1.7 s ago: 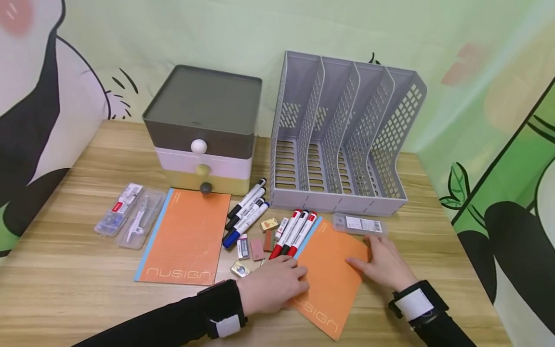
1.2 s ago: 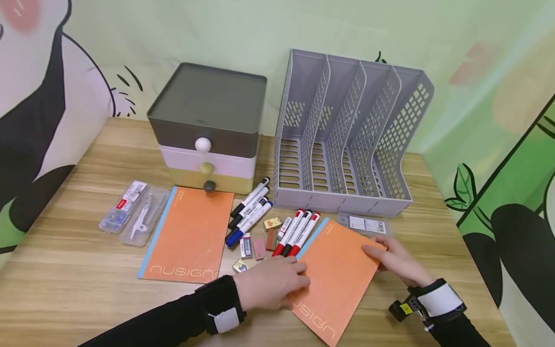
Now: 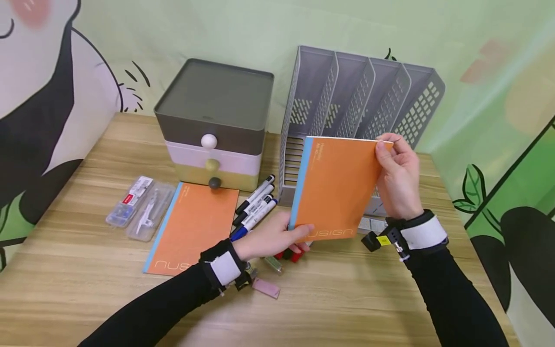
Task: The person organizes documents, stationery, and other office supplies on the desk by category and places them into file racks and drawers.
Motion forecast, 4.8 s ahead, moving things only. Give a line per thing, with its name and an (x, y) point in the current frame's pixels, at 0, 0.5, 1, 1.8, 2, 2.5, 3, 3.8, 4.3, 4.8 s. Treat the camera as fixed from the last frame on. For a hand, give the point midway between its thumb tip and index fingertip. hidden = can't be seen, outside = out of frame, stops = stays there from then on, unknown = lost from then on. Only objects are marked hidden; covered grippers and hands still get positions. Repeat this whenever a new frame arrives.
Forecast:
orange notebook with blue spine: (336, 189) (309, 151) (318, 134) (316, 118) (312, 117) (299, 125) (300, 117) (297, 127) stops
left hand: (307, 228) (297, 197) (297, 179) (290, 182) (288, 185) (287, 186) (287, 185) (287, 186) (246, 187) (198, 202)
right hand: (367, 143) (342, 138) (306, 128) (318, 121) (311, 116) (296, 131) (298, 135) (294, 137) (305, 157) (293, 178)

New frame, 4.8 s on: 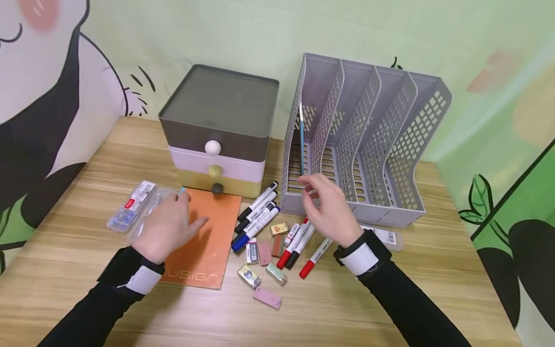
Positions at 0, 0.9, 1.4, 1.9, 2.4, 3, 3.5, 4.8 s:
orange notebook with blue spine: (196, 238) (198, 237) (198, 235) (182, 238) (196, 218) (274, 189) (290, 166) (330, 116)
left hand: (200, 207) (191, 236) (186, 235) (166, 231) (167, 221) (241, 198) (271, 208) (302, 177)
right hand: (296, 185) (282, 200) (279, 202) (283, 200) (267, 197) (292, 175) (305, 145) (326, 125)

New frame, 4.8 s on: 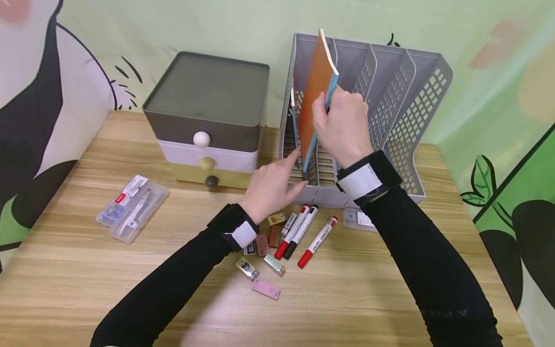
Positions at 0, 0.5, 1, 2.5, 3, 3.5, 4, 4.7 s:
orange notebook with blue spine: (317, 99) (312, 94) (298, 114) (297, 125) stops
dark gray drawer with white knob: (203, 132) (203, 132) (203, 132) (203, 132) (203, 132) (203, 132) (201, 137) (190, 154)
left hand: (298, 167) (289, 182) (289, 183) (250, 183) (220, 159) (211, 139) (207, 147) (194, 178)
right hand: (318, 111) (309, 109) (292, 126) (295, 166) (272, 145) (244, 122) stops

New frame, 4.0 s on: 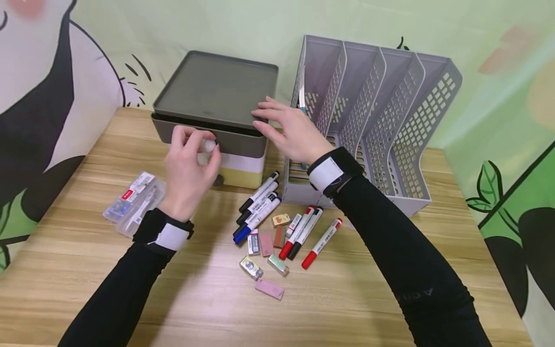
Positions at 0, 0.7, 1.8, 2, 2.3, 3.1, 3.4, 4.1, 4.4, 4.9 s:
dark gray drawer with white knob: (210, 136) (199, 152) stops
white marker with blue cap: (258, 221) (258, 221) (258, 221) (258, 221) (258, 221) (260, 216) (264, 214) (276, 213) (275, 212) (273, 200)
left hand: (216, 146) (202, 177) (198, 212) (222, 223) (244, 224) (246, 226) (252, 225) (262, 223) (265, 218) (262, 205)
right hand: (253, 123) (254, 123) (286, 137) (296, 165) (300, 188) (301, 199) (296, 197) (296, 190) (297, 190) (298, 179)

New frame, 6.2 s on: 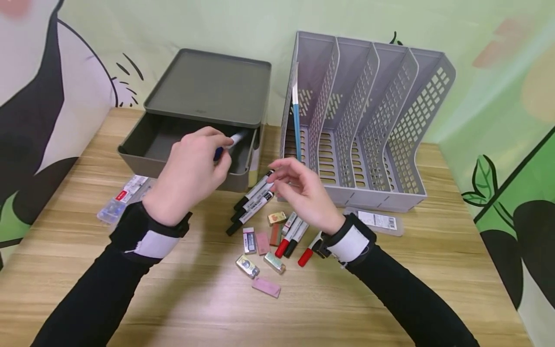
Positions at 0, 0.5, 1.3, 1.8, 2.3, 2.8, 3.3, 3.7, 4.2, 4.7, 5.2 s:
white marker with blue cap: (230, 144) (247, 151) stops
white marker with black cap: (250, 213) (250, 213) (250, 213) (250, 213) (258, 207) (259, 208) (267, 207) (274, 210) (278, 207) (275, 186) (217, 141)
left hand: (230, 150) (241, 154) (248, 184) (253, 213) (244, 217) (242, 218) (251, 215) (260, 215) (268, 210) (257, 192) (208, 153)
right hand: (271, 175) (272, 177) (292, 194) (299, 206) (297, 209) (298, 208) (295, 194) (295, 194) (299, 191) (299, 173) (287, 167)

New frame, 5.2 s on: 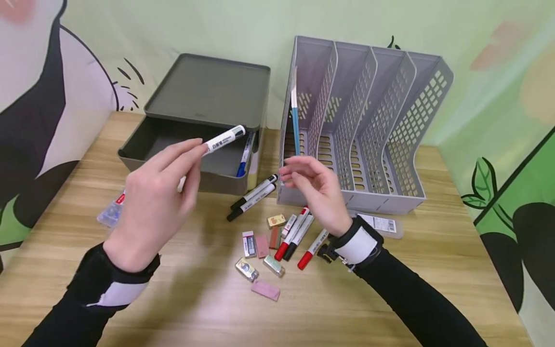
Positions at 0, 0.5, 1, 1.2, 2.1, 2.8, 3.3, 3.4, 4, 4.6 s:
white marker with black cap: (215, 144) (215, 149) (233, 149) (239, 151) stops
left hand: (207, 156) (213, 151) (236, 154) (240, 157) (240, 160) (252, 187) (252, 215) (251, 212) (244, 212) (246, 220)
right hand: (286, 169) (272, 167) (251, 122) (249, 124) (250, 124) (286, 155) (289, 194) (288, 196) (286, 199) (286, 191)

